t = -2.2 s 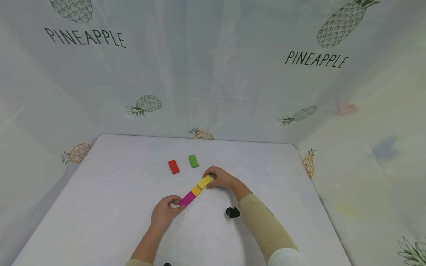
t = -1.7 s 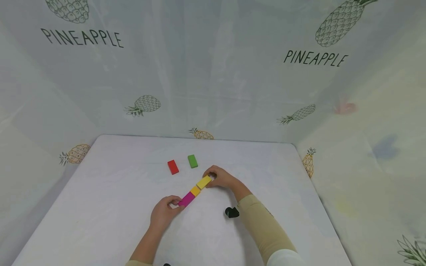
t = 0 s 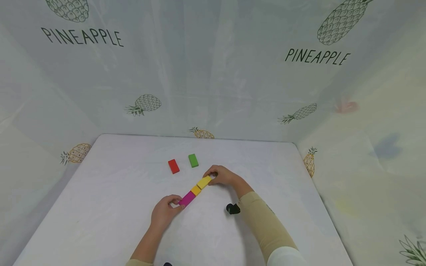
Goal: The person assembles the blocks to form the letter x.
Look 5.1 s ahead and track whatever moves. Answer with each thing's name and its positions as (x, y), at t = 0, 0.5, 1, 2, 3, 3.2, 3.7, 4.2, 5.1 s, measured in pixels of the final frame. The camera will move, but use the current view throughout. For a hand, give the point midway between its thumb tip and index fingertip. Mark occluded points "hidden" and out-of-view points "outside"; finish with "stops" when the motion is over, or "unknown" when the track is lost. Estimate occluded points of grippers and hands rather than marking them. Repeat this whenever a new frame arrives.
right hand: (206, 182) (205, 182) (205, 183) (206, 183) (205, 182) (204, 180) (197, 172) (192, 167) (189, 168)

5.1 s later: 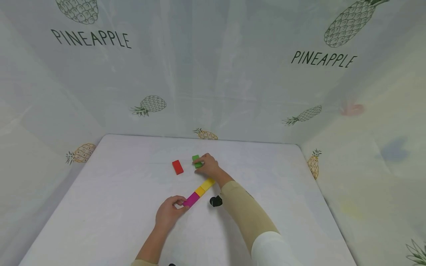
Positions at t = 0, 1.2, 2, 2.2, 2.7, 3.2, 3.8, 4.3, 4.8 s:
green rectangular block: (197, 161) (198, 163) (198, 163) (198, 163) (200, 167) (202, 172) (205, 180) (206, 188) (208, 193)
right hand: (193, 169) (195, 170) (197, 170) (197, 170) (199, 175) (201, 180) (204, 190) (206, 198) (207, 204)

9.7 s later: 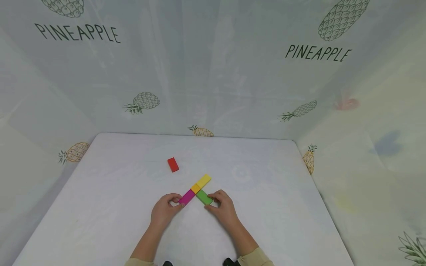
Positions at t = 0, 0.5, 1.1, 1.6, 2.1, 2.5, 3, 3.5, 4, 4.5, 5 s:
left hand: (182, 205) (182, 205) (182, 205) (182, 205) (182, 205) (180, 200) (174, 187) (171, 177) (172, 173) (174, 172) (175, 171)

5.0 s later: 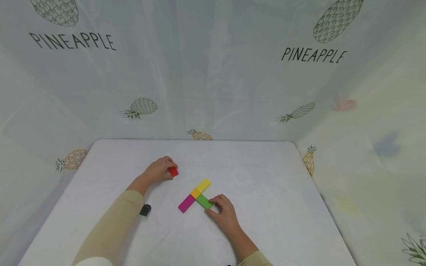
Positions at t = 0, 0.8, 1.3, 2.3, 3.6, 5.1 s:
red rectangular block: (172, 171) (173, 170) (176, 172) (182, 180) (186, 184) (185, 184)
left hand: (174, 175) (174, 174) (178, 176) (184, 184) (189, 189) (184, 183)

